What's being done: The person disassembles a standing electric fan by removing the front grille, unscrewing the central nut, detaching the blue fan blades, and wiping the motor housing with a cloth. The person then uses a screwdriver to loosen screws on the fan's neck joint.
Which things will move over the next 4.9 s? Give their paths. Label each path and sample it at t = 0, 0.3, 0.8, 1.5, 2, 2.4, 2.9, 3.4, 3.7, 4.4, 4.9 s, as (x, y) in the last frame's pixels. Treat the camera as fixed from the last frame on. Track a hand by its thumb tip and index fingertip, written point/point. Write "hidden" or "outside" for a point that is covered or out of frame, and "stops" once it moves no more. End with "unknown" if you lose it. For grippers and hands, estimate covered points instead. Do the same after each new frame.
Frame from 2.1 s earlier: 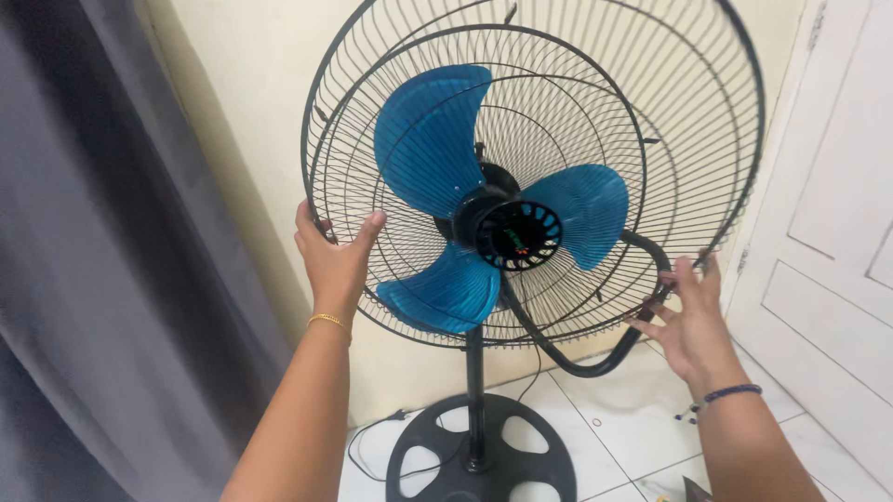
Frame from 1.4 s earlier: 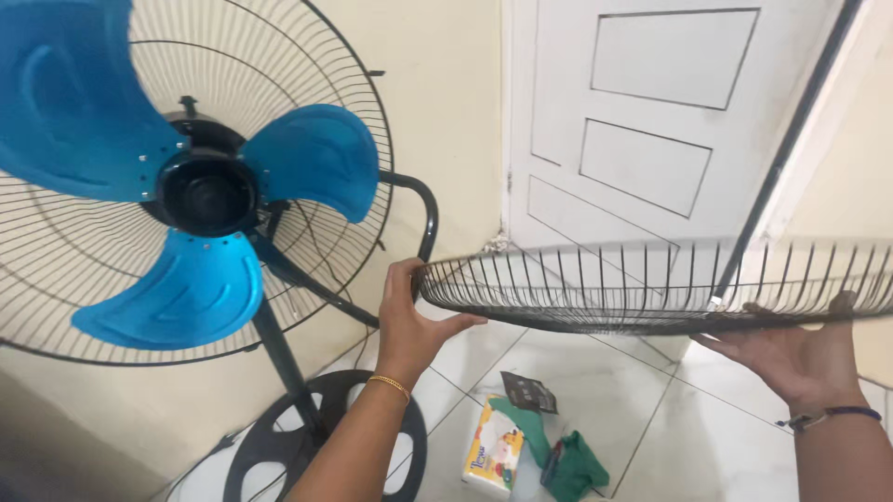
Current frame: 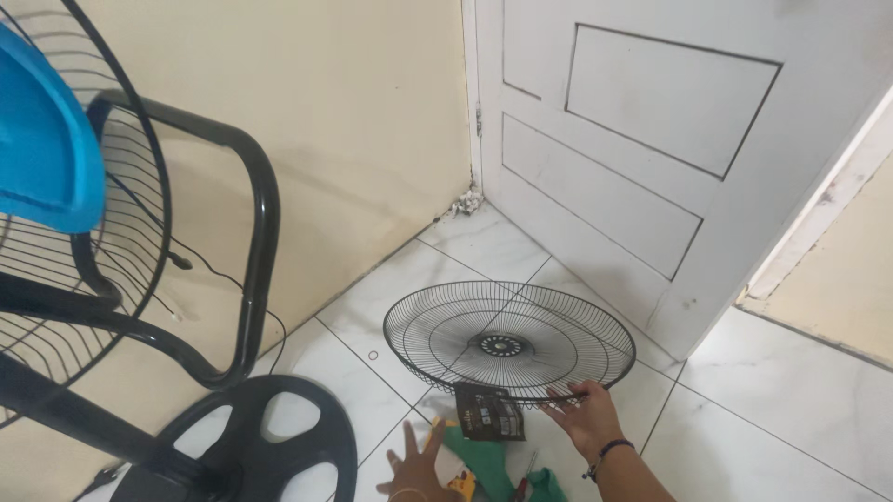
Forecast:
black wire front grille: (505, 343) (513, 323) (518, 331) (516, 354) (478, 369) stops
black standing fan: (56, 314) (56, 314) (56, 314) (56, 314) (56, 314) (56, 314) (10, 193) outside outside outside outside
yellow tissue pack: (458, 484) (450, 499) outside outside outside hidden hidden hidden hidden hidden hidden
dark brown packet: (488, 411) (488, 411) (546, 481) outside hidden hidden hidden hidden hidden hidden hidden
green cloth: (495, 467) (495, 467) outside hidden hidden hidden hidden hidden hidden hidden hidden
left hand: (464, 494)/(440, 420) (488, 488)/(474, 417) outside/(529, 485) outside (373, 478)/(379, 423) outside (88, 377)/(70, 340) (106, 377)/(91, 365) (125, 370)/(107, 368) outside outside
right hand: (577, 385)/(575, 388) (568, 396)/(575, 394) (582, 435)/(605, 423) (560, 469)/(580, 465) (543, 445)/(545, 458) (365, 314)/(382, 312) (225, 306)/(254, 287) (254, 249)/(276, 248) (262, 242)/(289, 244) outside outside

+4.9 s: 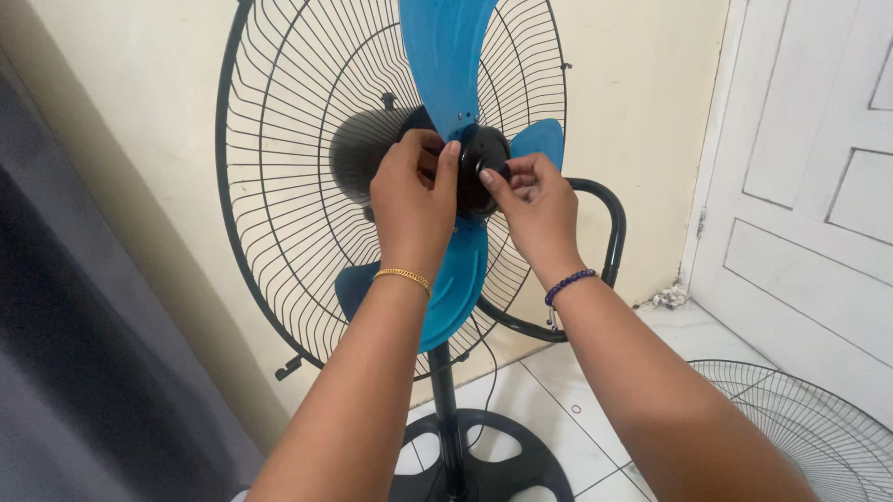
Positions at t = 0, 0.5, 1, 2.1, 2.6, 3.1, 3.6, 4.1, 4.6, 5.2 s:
right hand: (484, 176)/(504, 175) (487, 178)/(507, 173) (485, 186)/(510, 162) (494, 170)/(518, 166) (509, 165)/(523, 192) (499, 176)/(515, 170) (496, 179)/(512, 171) (509, 180)/(516, 184) (498, 178)/(515, 172) (496, 198)/(497, 161)

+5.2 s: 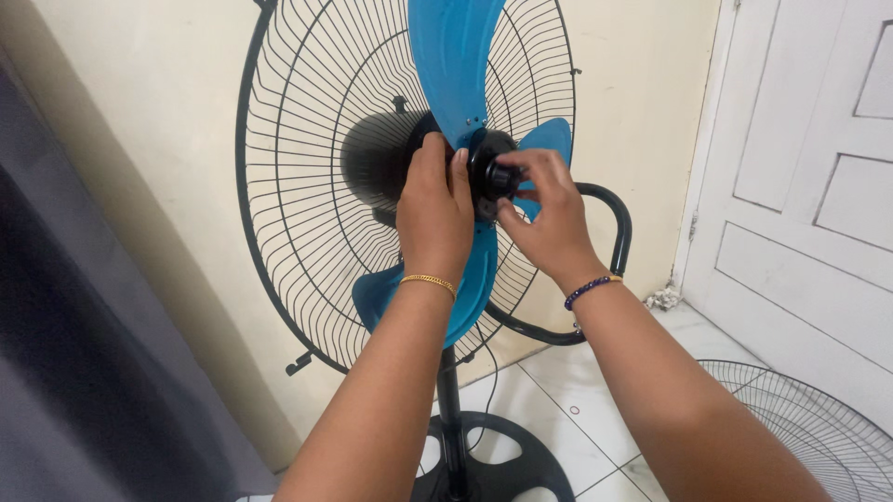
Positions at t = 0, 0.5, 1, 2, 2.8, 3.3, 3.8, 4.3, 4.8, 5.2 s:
black central blade nut: (501, 176) (503, 176) (505, 174) (503, 172) (506, 177) (500, 177) (489, 170) (472, 178) hidden hidden
black standing fan: (409, 176) (409, 176) (410, 175) (406, 173) (415, 174) (423, 175) (428, 179) (416, 186) (437, 159) (437, 159)
left hand: (462, 148)/(450, 157) (463, 148)/(452, 154) (463, 146)/(452, 155) (460, 147)/(449, 154) (462, 147)/(449, 155) (462, 149)/(447, 147) (432, 147)/(414, 129) (410, 162)/(373, 138) (422, 96)/(334, 29) outside
right hand: (500, 197)/(501, 160) (502, 194)/(508, 165) (505, 198)/(510, 163) (501, 183)/(523, 150) (500, 198)/(516, 152) (486, 184)/(510, 166) (483, 189)/(480, 145) (462, 193)/(488, 157) (381, 92)/(394, 49) (384, 52)/outside

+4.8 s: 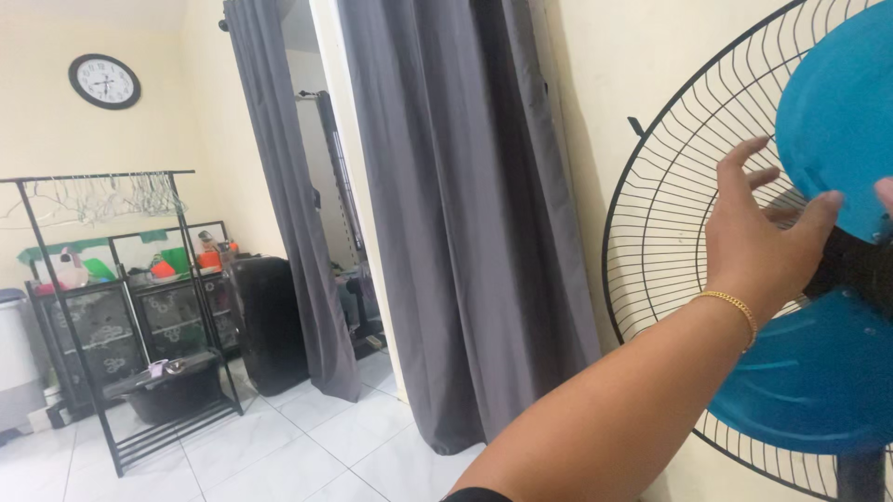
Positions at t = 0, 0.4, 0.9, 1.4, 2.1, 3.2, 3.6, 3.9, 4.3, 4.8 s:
black standing fan: (795, 265) (795, 265) (795, 265) (795, 265) (870, 291) (860, 291) (857, 291) (856, 287) (851, 283) (874, 296)
left hand: (842, 203)/(762, 143) (758, 90)/(666, 38) (559, 87)/(505, 59) (816, 219)/(784, 177) outside outside outside outside outside (682, 203)/(651, 174)
right hand: (817, 193)/(865, 149) (800, 164)/(872, 87) (794, 188)/(850, 112) outside outside outside outside outside outside outside

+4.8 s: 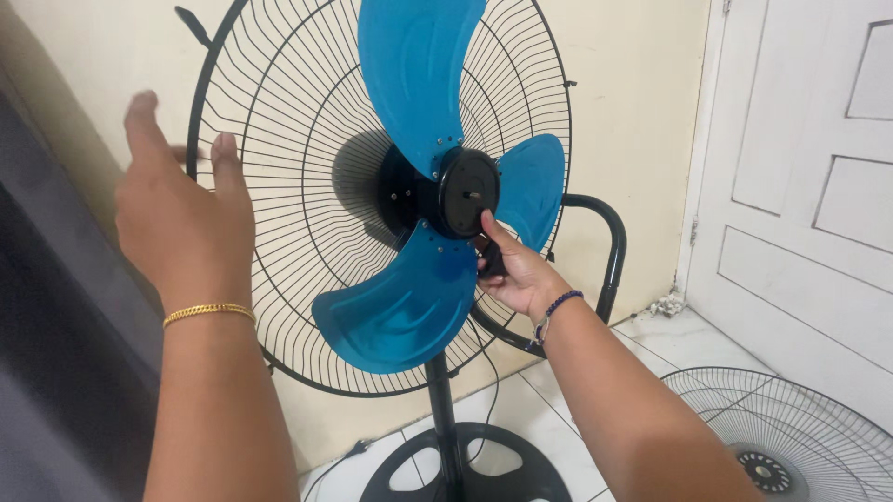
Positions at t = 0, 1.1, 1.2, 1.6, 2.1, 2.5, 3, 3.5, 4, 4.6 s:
black central blade nut: (491, 259) (532, 281) (574, 287) (772, 408) outside outside hidden hidden hidden hidden
blue fan blades: (467, 192) (467, 192) (467, 192) (467, 192) (467, 192) (467, 192) (467, 192) (487, 177) (499, 174) (495, 171)
left hand: (224, 140)/(162, 106) (454, 231)/(433, 184) (495, 251)/(492, 218) (645, 357)/(647, 349) (711, 451)/(713, 443) (676, 450)/(680, 442) (516, 332)/(517, 329) (496, 359)/(481, 356) (474, 365)/(469, 380) (373, 180)/(332, 111)
right hand: (486, 209)/(474, 229) (519, 232)/(495, 247) (559, 241)/(538, 262) (766, 393)/(764, 401) outside outside (678, 307)/(692, 285) (462, 208)/(515, 128) (448, 214)/(499, 127) (447, 208)/(495, 133)

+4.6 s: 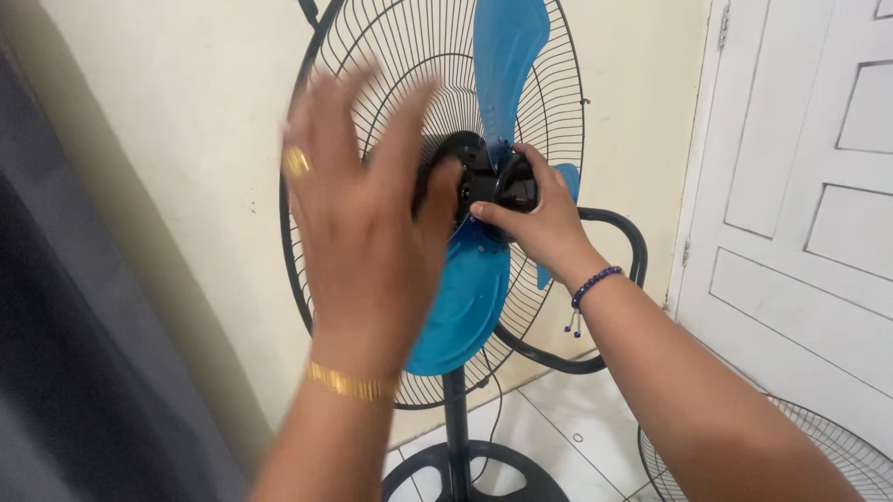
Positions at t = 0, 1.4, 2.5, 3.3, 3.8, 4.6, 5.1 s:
blue fan blades: (513, 184) (505, 195) (500, 196) (509, 190) (502, 193) (494, 196) (511, 188)
black standing fan: (446, 192) (422, 195) (417, 202) (416, 200) (419, 203) (415, 204) (425, 200)
left hand: (437, 182)/(417, 115) (328, 20)/(344, 31) (337, 77)/(333, 24) (443, 242)/(443, 238) (451, 249)/(458, 182) (446, 251)/(452, 181) (244, 161)/(235, 133)
right hand: (476, 215)/(521, 147) (469, 211)/(513, 157) (475, 237)/(503, 152) (475, 241)/(520, 147) (475, 238)/(515, 152) (467, 240)/(513, 156) (488, 231)/(516, 148)

